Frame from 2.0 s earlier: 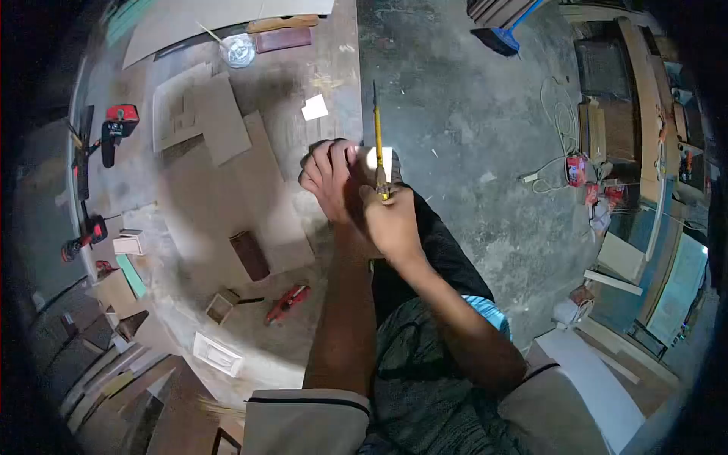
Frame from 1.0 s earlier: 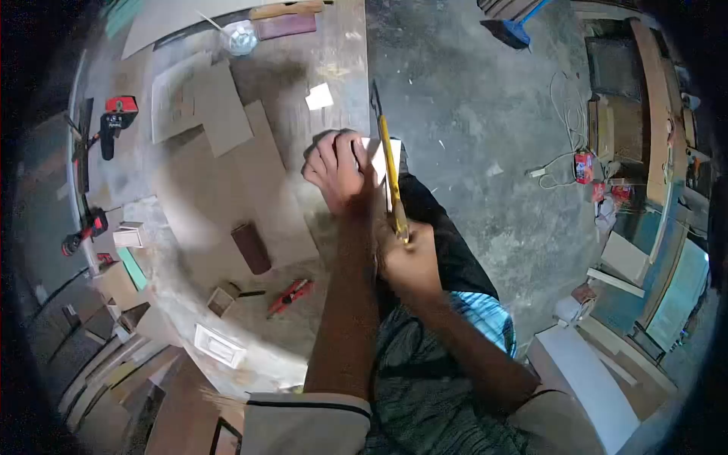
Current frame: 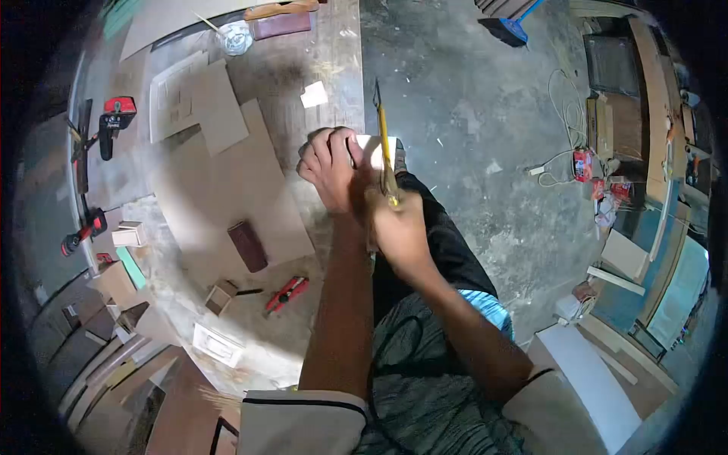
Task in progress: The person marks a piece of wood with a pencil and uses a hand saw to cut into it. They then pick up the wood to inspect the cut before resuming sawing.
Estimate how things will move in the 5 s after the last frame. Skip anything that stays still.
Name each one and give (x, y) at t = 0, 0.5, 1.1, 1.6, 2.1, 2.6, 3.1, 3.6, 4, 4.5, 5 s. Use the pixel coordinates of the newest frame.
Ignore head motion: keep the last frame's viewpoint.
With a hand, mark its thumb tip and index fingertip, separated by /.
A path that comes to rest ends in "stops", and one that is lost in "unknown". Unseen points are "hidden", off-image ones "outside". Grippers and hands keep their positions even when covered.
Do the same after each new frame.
yellow hacksaw: (384, 146) (386, 142) (377, 158) (380, 161) (388, 151) (386, 160) (385, 155) (385, 167) (384, 146) (382, 159) (409, 90)
right hand: (370, 194)/(373, 215) (373, 188)/(373, 207) (362, 207)/(368, 230) (361, 222)/(370, 244) (372, 207)/(374, 225) (377, 215)/(378, 234) (370, 211)/(376, 229) (372, 223)/(371, 237) (372, 196)/(372, 214) (365, 217)/(371, 237) (391, 148)/(395, 174)

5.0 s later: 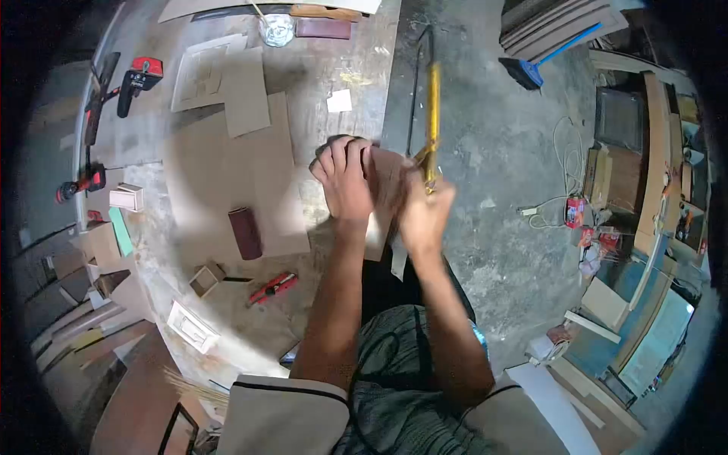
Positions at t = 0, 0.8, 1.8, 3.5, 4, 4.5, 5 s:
yellow hacksaw: (432, 114) (512, 258) (506, 155) (483, 177) (509, 228) (500, 190) (475, 173)
thin pale plywood piece: (383, 199) (385, 197) (385, 264) (458, 131) hidden hidden hidden
left hand: (371, 153)/(367, 146) (385, 166)/(371, 142) (417, 216)/(409, 194) (466, 156)/(444, 135) unknown
right hand: (406, 164)/(406, 188) (507, 269)/(507, 277) (507, 186)/(513, 200) (469, 198)/(469, 206) (498, 219)/(499, 220) (482, 176)/(483, 177) (475, 161)/(477, 163)

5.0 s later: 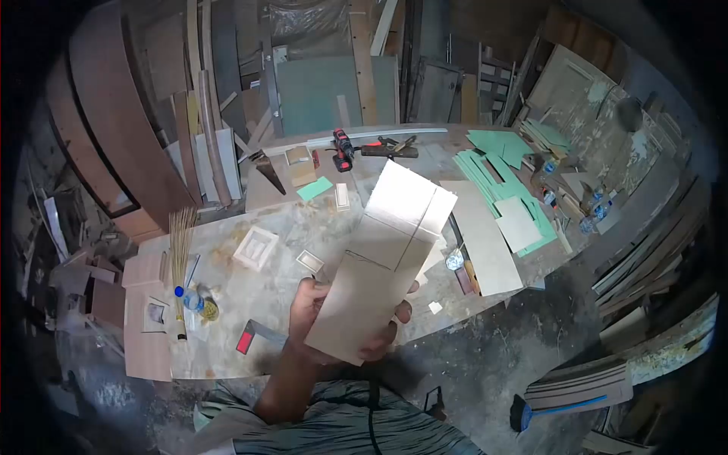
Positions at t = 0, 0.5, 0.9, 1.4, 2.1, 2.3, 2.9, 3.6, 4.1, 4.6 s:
yellow hacksaw: (435, 402) (442, 421) (468, 416) (515, 400) (475, 398) (466, 391) (440, 380) (444, 355) (431, 339) (426, 336)
thin pale plywood piece: (381, 262) (476, 305) (463, 360) (444, 379) (414, 370) (411, 357) (397, 347) (402, 343) stops
left hand: (320, 279)/(406, 279) (413, 308)/(455, 323) (452, 334)/(454, 351) (438, 354)/(443, 377) (384, 321)/(380, 333) (377, 310)/(373, 312) (413, 312)/(410, 302) stops
right hand: (442, 396)/(441, 399) (448, 403)/(446, 406) (458, 420)/(450, 425) (488, 410)/(477, 408) (436, 393)/(433, 412) (432, 383)/(427, 400) (409, 370)/(406, 378) (418, 364)/(409, 368) (411, 343)/(402, 348) (407, 338)/(398, 344)

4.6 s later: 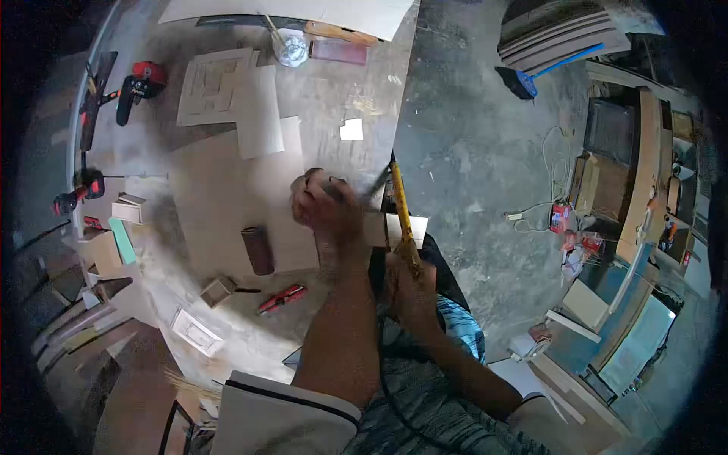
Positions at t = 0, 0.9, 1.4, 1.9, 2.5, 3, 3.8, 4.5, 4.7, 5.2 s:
right hand: (389, 253)/(391, 276) (388, 248)/(392, 266) (384, 240)/(386, 258) (384, 237)/(385, 253) (393, 238)/(394, 255) (381, 231)/(382, 245) (377, 249)/(377, 255) (382, 232)/(381, 247) (382, 240)/(380, 257) (388, 243)/(389, 249)

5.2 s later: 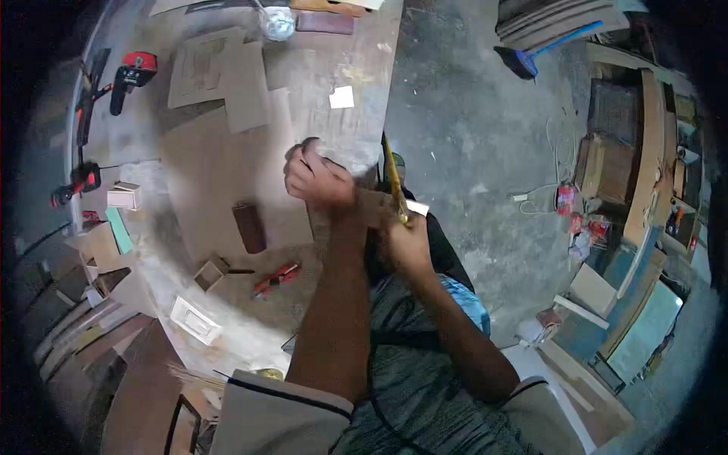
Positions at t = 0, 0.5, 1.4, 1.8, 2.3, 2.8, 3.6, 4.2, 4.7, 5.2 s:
yellow hacksaw: (395, 180) (390, 188) (387, 191) (386, 192) (385, 203) (386, 189) (384, 200) (381, 202) (392, 201) (506, 182)
right hand: (384, 213)/(386, 220) (381, 221)/(383, 239) (373, 229)/(369, 239) (373, 223)/(371, 228) (370, 244)/(370, 257) (371, 226)/(370, 240) (370, 231)/(370, 231) (367, 235)/(369, 240) (383, 226)/(379, 239) (501, 227)/(496, 243)

